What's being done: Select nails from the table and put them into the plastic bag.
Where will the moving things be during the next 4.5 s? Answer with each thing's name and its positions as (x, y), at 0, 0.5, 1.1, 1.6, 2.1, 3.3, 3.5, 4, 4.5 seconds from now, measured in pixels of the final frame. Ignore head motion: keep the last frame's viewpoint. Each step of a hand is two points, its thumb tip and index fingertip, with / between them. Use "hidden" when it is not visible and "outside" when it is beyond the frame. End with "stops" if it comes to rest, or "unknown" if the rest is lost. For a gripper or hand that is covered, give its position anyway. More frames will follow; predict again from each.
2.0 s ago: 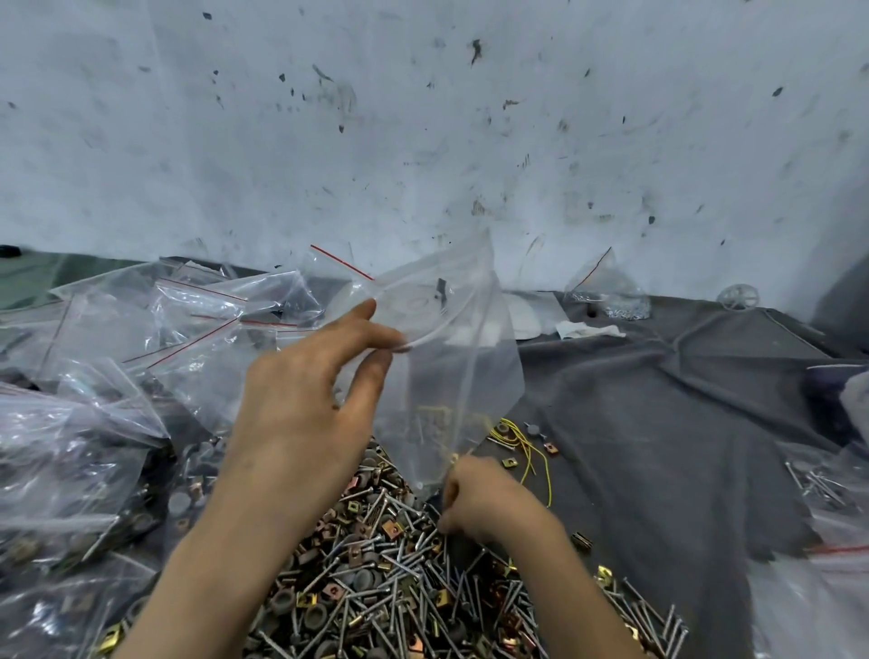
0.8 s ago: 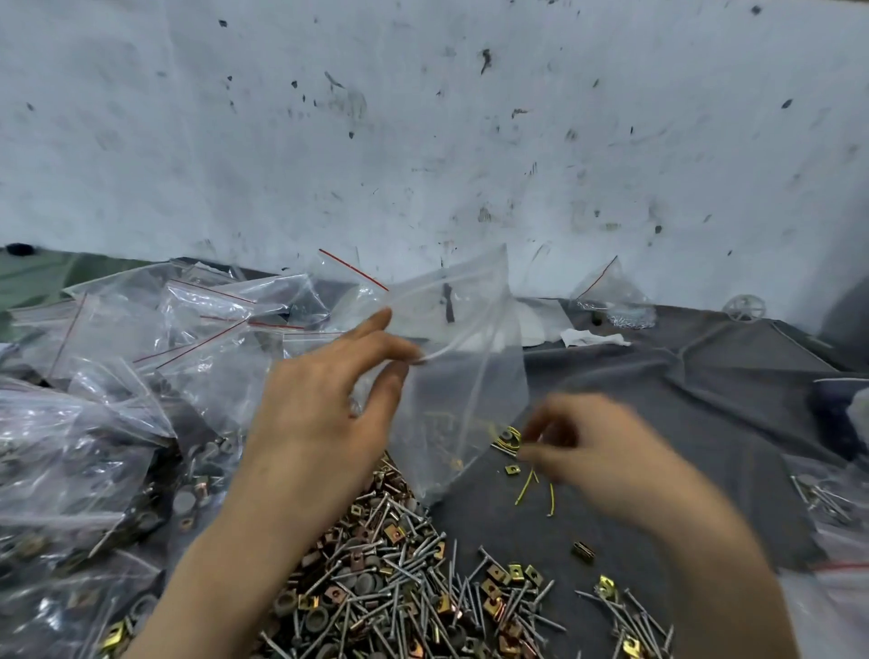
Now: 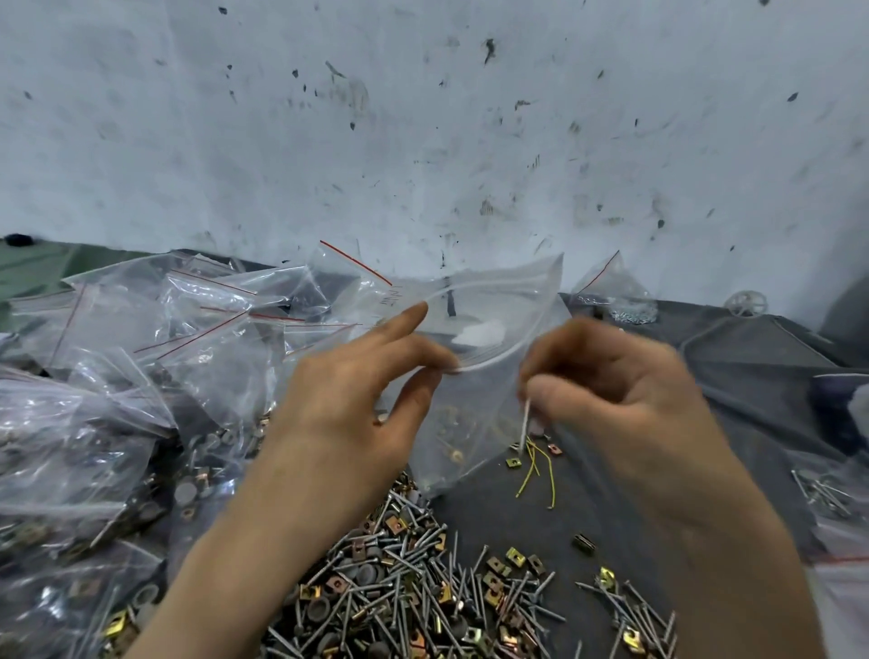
clear zip bag: (478, 374) (484, 374) (455, 363) (482, 381) (485, 378) (464, 365) (490, 387) (500, 407) (457, 366)
steel nail: hidden hidden hidden hidden hidden (478, 459) (544, 344) (522, 366) hidden
left hand: (435, 374)/(459, 369) (432, 371)/(461, 368) (402, 353)/(434, 351) (445, 376)/(469, 374) (424, 370)/(449, 362) (418, 366)/(444, 360) (460, 391)/(478, 386) (467, 398)/(488, 393) (408, 354)/(435, 354)
right hand: (508, 404)/(518, 383) (562, 300)/(570, 317) (439, 540)/(430, 521) (491, 419)/(495, 409) (541, 321)/(553, 343) (454, 439)/(456, 429) (543, 323)/(554, 310) (511, 327)/(520, 316) (474, 529)/(472, 513)

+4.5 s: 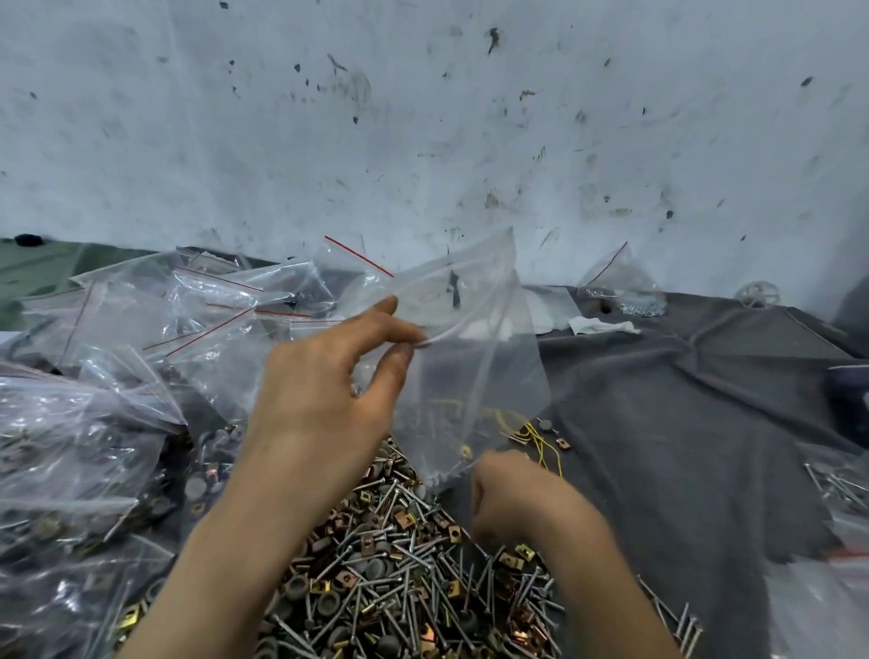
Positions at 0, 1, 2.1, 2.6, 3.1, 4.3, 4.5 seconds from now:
clear zip bag: (464, 360) (510, 385) (435, 355) (392, 360) (495, 379) (468, 357) (502, 376)
square brass clip: hidden (465, 516) (465, 516) (490, 454) (541, 325) hidden hidden
square brass clip: hidden hidden hidden hidden hidden (556, 385) (574, 313)
left hand: (414, 349)/(441, 348) (463, 380)/(484, 377) (375, 332)/(401, 327) (306, 321)/(327, 311) (456, 368)/(471, 367) (423, 351)/(446, 349) (465, 378)/(478, 373)
right hand: (482, 524)/(480, 507) (603, 292)/(600, 280) (496, 547)/(485, 539) (466, 518)/(455, 502) (531, 331)/(541, 313) (547, 373)/(560, 363) (565, 310)/(592, 297)

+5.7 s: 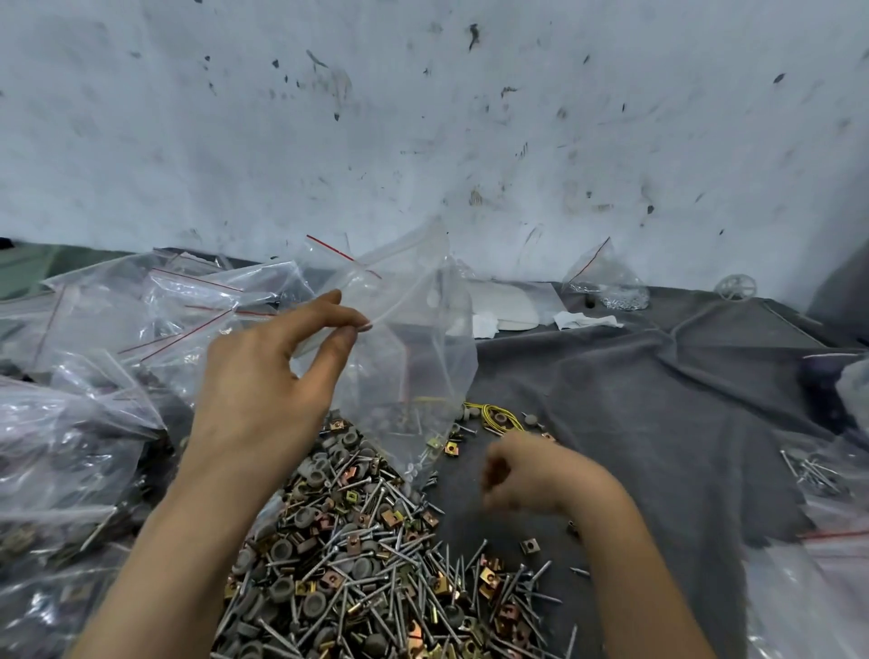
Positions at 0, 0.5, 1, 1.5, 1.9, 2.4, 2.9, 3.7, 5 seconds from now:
clear zip bag: (407, 351) (493, 399) (424, 351) (458, 360) (490, 391) (427, 355) (433, 352) (455, 342) (509, 405)
square brass clip: (493, 514) (470, 427) (430, 453) (438, 460) hidden hidden hidden hidden hidden
left hand: (353, 329)/(374, 323) (444, 375)/(458, 371) (360, 330)/(380, 326) (410, 353)/(431, 348) (447, 381)/(466, 376) (361, 334)/(383, 327) (368, 338)/(391, 331) (471, 430)/(455, 381) (459, 387)/(453, 389)
right hand: (485, 506)/(482, 494) (507, 317)/(511, 307) (516, 545)/(511, 522) (468, 473)/(472, 456) (526, 308)/(527, 303) (493, 555)/(506, 543) (482, 559)/(483, 536) (466, 392)/(459, 372) (551, 313)/(584, 305)

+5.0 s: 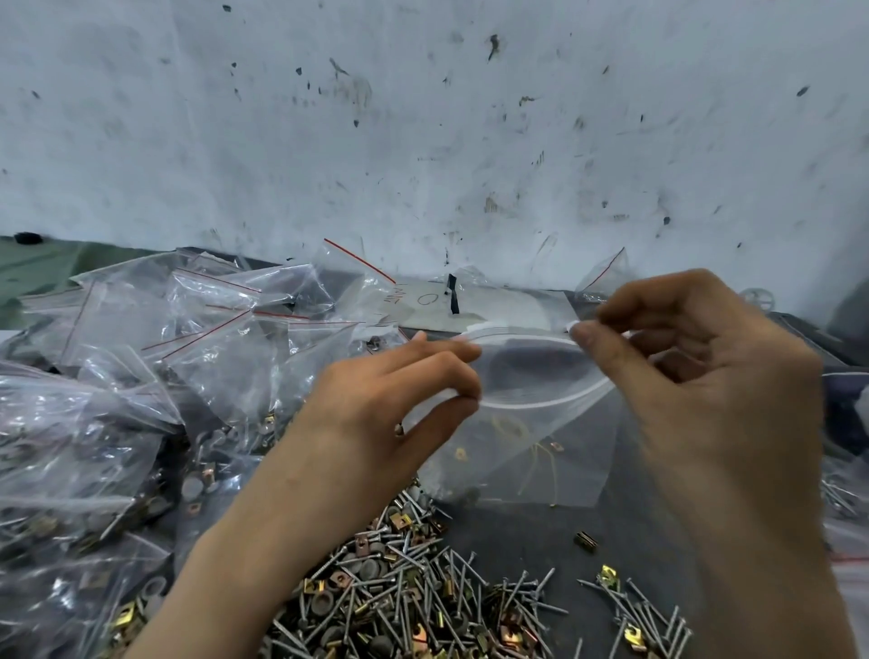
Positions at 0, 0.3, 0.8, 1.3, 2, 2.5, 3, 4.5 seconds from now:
clear zip bag: (523, 414) (518, 415) (467, 411) (432, 371) (352, 357) (342, 340) (337, 316) (359, 367)
square brass clip: hidden (473, 496) (460, 511) (453, 476) hidden hidden hidden hidden
left hand: (473, 395)/(466, 397) (461, 386)/(455, 386) (390, 347)/(392, 350) (352, 322)/(360, 331) (333, 321)/(339, 328) (280, 307)/(301, 305) (283, 280)/(296, 266) (341, 302)/(328, 318)
right hand: (567, 326)/(600, 319) (603, 301)/(609, 297) (552, 474)/(553, 497) (499, 434)/(521, 480) (424, 485)/(416, 498) (405, 499)/(394, 493) (404, 493)/(410, 489) (431, 434)/(430, 444)

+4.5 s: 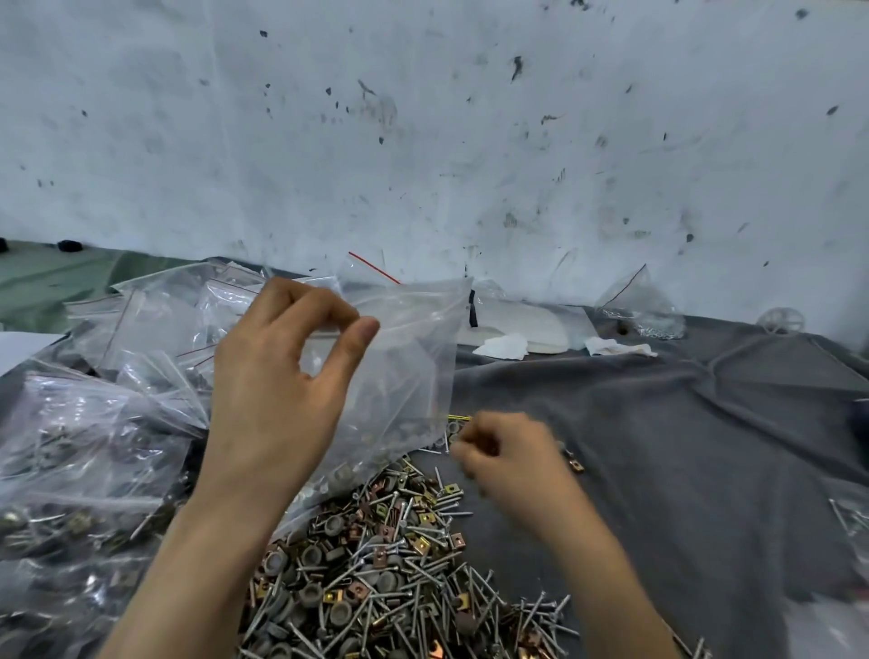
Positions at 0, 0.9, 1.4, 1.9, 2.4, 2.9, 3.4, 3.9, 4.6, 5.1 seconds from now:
clear zip bag: (387, 380) (385, 391) (435, 417) (396, 397) (399, 398) (427, 418) (389, 392) (391, 392) (421, 426) (389, 395)
left hand: (372, 317)/(359, 332) (376, 320)/(367, 333) (443, 376)/(429, 379) (390, 327)/(381, 336) (393, 329)/(384, 338) (436, 373)/(425, 379) (381, 319)/(372, 329) (383, 323)/(378, 333) (436, 377)/(424, 383) (381, 328)/(374, 335)
right hand: (452, 448)/(450, 458) (467, 564)/(465, 566) (488, 366)/(485, 355) (424, 512)/(414, 509) (424, 524)/(419, 516) (467, 363)/(474, 364) (423, 496)/(406, 498) (409, 517)/(412, 510) (478, 364)/(476, 366) (433, 479)/(430, 485)

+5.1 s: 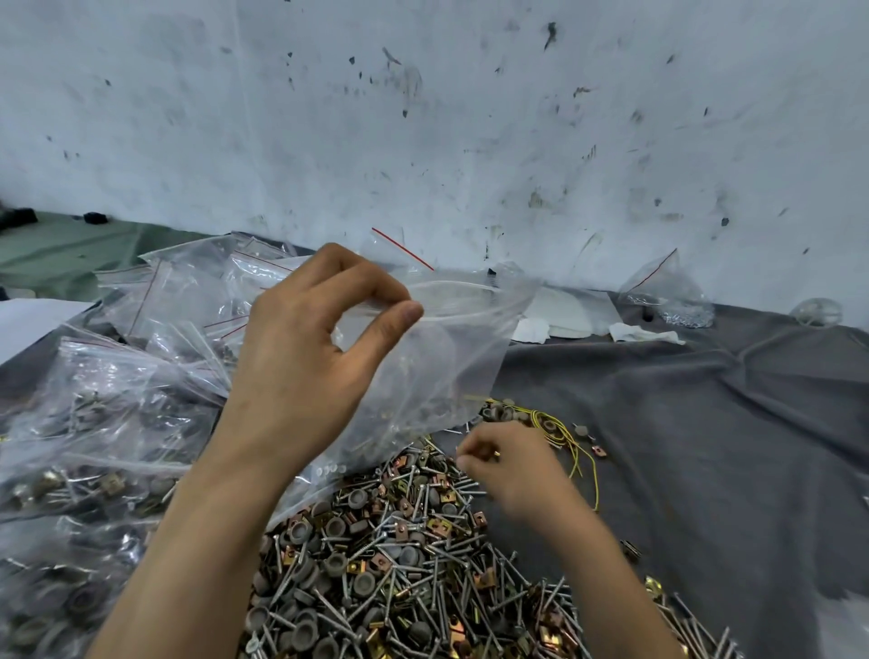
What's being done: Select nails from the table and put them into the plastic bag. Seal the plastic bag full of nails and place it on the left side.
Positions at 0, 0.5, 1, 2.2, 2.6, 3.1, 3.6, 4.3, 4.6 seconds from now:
clear zip bag: (424, 370) (429, 376) (459, 398) (444, 379) (444, 377) (467, 404) (456, 411) (448, 428) (451, 427)
left hand: (417, 300)/(410, 307) (435, 313)/(425, 322) (475, 360)/(464, 364) (445, 323)/(438, 332) (448, 334)/(439, 339) (486, 372)/(479, 375) (463, 353)/(477, 337) (486, 386)/(507, 317) (478, 388)/(463, 387)
right hand: (456, 458)/(453, 464) (437, 474)/(426, 470) (523, 355)/(522, 328) (450, 489)/(464, 483) (440, 476)/(450, 487) (502, 354)/(518, 360) (506, 384)/(532, 380) (466, 398)/(467, 388) (472, 391)/(472, 384)

